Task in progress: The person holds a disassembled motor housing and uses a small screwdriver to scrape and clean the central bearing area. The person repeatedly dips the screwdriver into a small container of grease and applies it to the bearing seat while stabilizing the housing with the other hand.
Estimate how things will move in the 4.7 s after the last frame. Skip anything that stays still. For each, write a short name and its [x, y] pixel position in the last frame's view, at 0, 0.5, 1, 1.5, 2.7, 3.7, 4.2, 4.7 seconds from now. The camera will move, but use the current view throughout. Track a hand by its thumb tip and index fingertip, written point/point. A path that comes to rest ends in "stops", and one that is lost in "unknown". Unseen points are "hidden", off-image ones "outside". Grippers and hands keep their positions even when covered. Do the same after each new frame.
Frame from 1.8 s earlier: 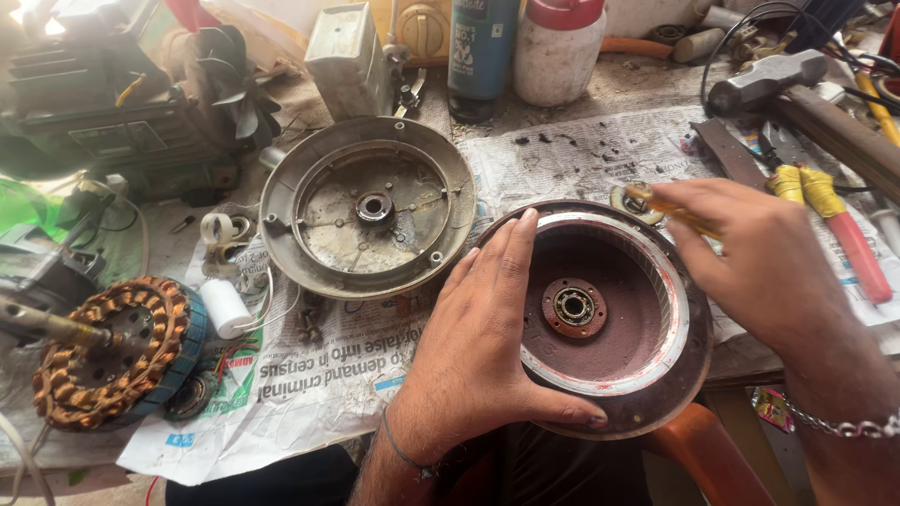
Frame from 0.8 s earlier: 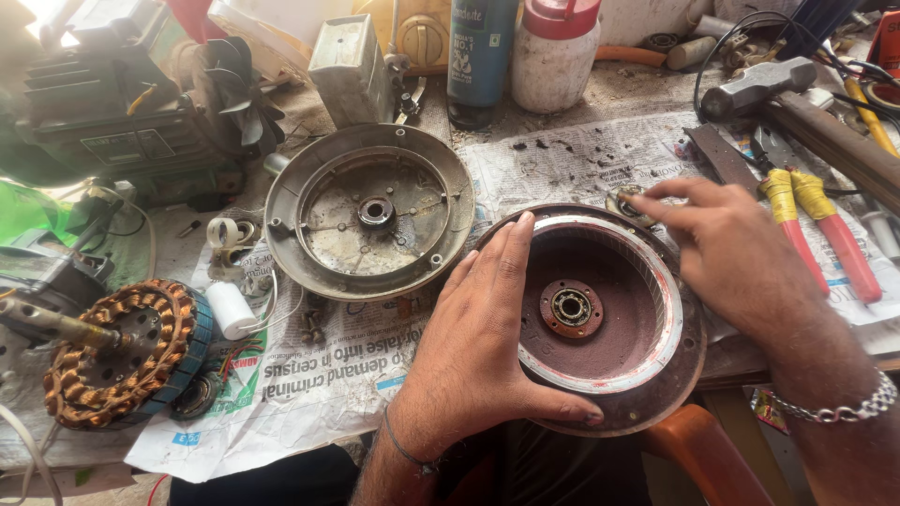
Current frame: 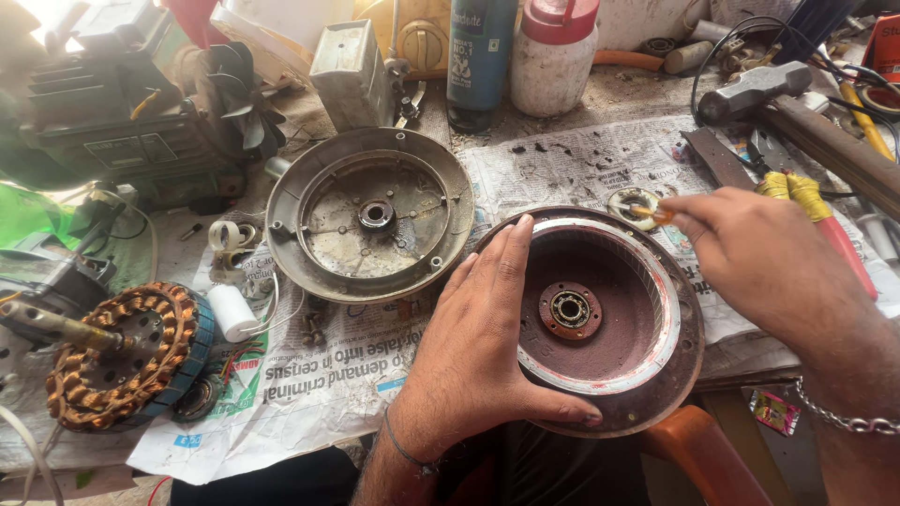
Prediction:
small yellow-handled screwdriver: [661, 216] [689, 201] [727, 266] [631, 270] [618, 293] [582, 262] [596, 252] [582, 265]
right hand: [684, 218]/[663, 199] [700, 223]/[690, 202] [708, 276]/[704, 233] [612, 286]/[652, 230] [622, 318]/[621, 269] [589, 269]/[579, 236] [605, 273]/[593, 228] [595, 279]/[582, 243]

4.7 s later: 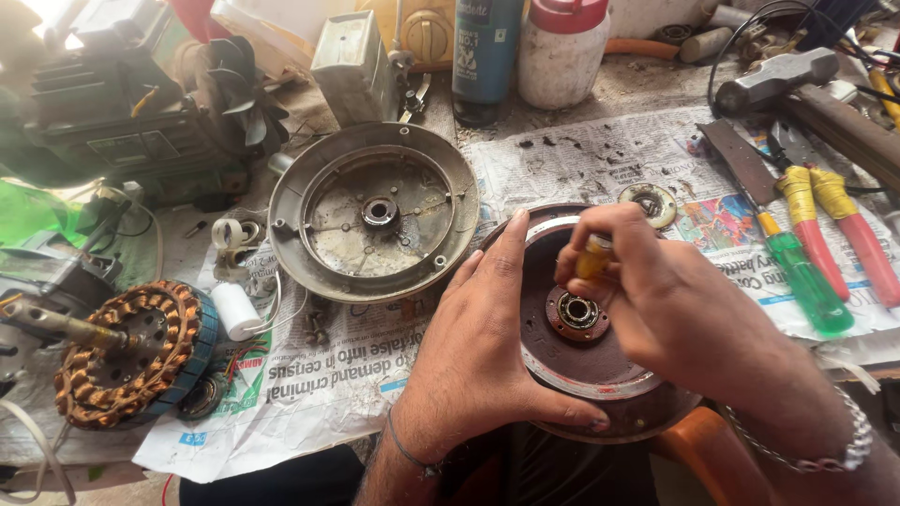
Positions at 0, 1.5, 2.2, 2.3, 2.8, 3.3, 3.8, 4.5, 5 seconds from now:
small yellow-handled screwdriver: [591, 263] [594, 270] [617, 253] [616, 278] [605, 268] [610, 264] [610, 284] [600, 257] [596, 262]
right hand: [604, 277]/[591, 240] [616, 292]/[598, 248] [615, 282]/[618, 236] [611, 294]/[604, 259] [608, 278]/[608, 241] [626, 287]/[611, 246] [594, 303]/[598, 260] [618, 277]/[596, 240] [615, 282]/[589, 247]

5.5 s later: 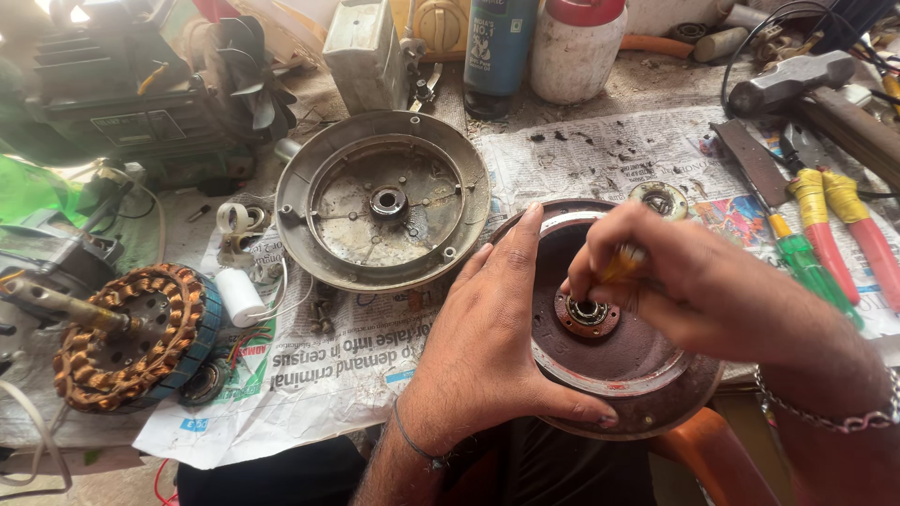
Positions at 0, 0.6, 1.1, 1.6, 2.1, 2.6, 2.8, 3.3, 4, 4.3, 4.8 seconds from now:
small yellow-handled screwdriver: [619, 267] [596, 256] [638, 292] [613, 287] [644, 250] [610, 243] [618, 273] [606, 247] [601, 274] [615, 277] [649, 255]
right hand: [596, 299]/[605, 270] [589, 293]/[586, 269] [601, 327]/[623, 305] [598, 313]/[591, 279] [608, 282]/[614, 249] [599, 279]/[601, 243] [597, 303]/[599, 267] [602, 273]/[594, 242] [577, 300]/[583, 266] [589, 297]/[590, 259] [626, 279]/[627, 248]

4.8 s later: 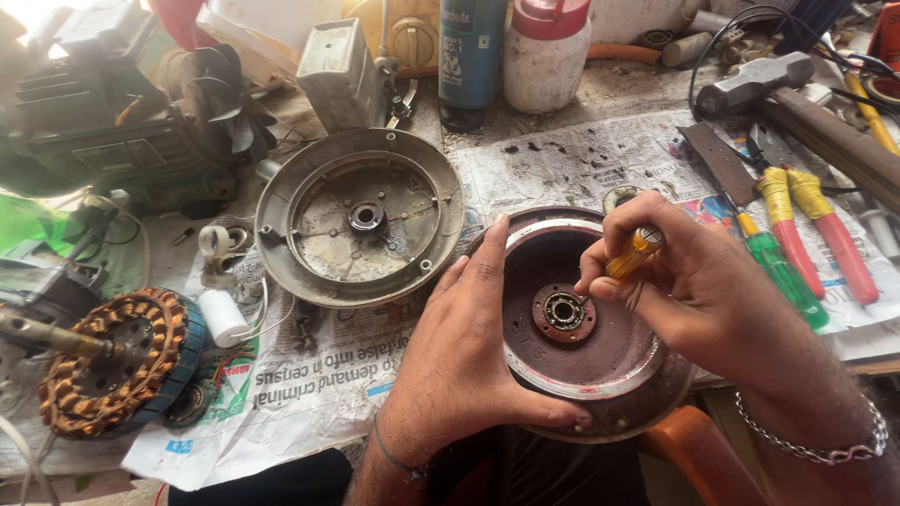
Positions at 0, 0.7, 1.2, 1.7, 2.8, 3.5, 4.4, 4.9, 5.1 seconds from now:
small yellow-handled screwdriver: [627, 257] [638, 303] [607, 251] [607, 287] [587, 284] [577, 260] [596, 272] [609, 291] [624, 295]
right hand: [607, 282]/[606, 252] [598, 329]/[588, 299] [583, 281]/[583, 251] [578, 307]/[572, 285] [570, 303]/[561, 270] [571, 289]/[560, 256] [581, 297]/[573, 267] [596, 319]/[572, 300] [610, 317]/[587, 292]

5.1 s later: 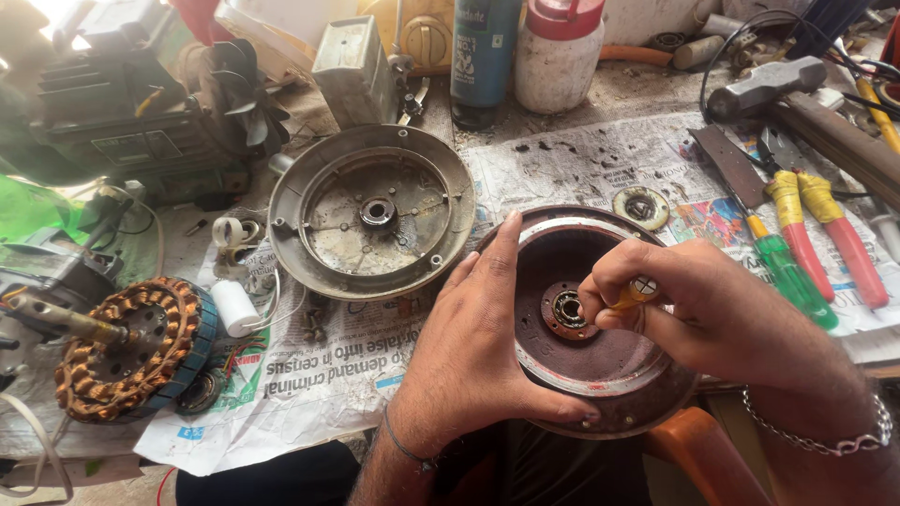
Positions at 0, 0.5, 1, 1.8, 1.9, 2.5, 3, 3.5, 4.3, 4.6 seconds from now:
small yellow-handled screwdriver: [631, 295] [636, 279] [628, 281] [626, 292] [608, 290] [599, 282] [601, 283] [593, 263] [596, 277] [602, 279]
right hand: [617, 317]/[595, 292] [629, 297]/[610, 278] [628, 296]/[599, 276] [599, 311]/[601, 291] [587, 312]/[587, 286] [586, 309]/[579, 283] [589, 313]/[585, 284] [586, 290]/[574, 261] [582, 302]/[571, 270] [593, 306]/[589, 276]

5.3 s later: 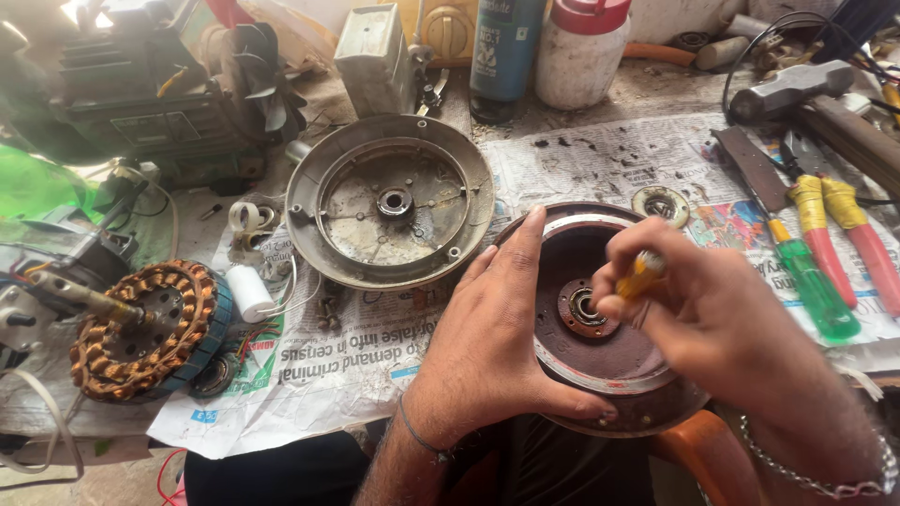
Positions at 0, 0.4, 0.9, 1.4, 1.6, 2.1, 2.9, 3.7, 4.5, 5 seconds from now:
small yellow-handled screwdriver: [636, 278] [634, 280] [590, 306] [575, 287] [619, 252] [623, 255] [597, 278] [622, 285] [634, 261] [608, 289]
left hand: [609, 422]/[531, 207] [604, 422]/[529, 208] [589, 416]/[517, 218] [584, 415]/[514, 220] [594, 414]/[517, 221] [596, 418]/[520, 221] [597, 419]/[523, 213] [599, 426]/[523, 213] stops
right hand: [607, 298]/[604, 263] [612, 306]/[604, 265] [593, 324]/[572, 303] [580, 300]/[556, 273] [606, 270]/[600, 235] [603, 279]/[599, 249] [587, 298]/[577, 278] [610, 314]/[594, 285] [603, 295]/[594, 264] [602, 317]/[575, 290]

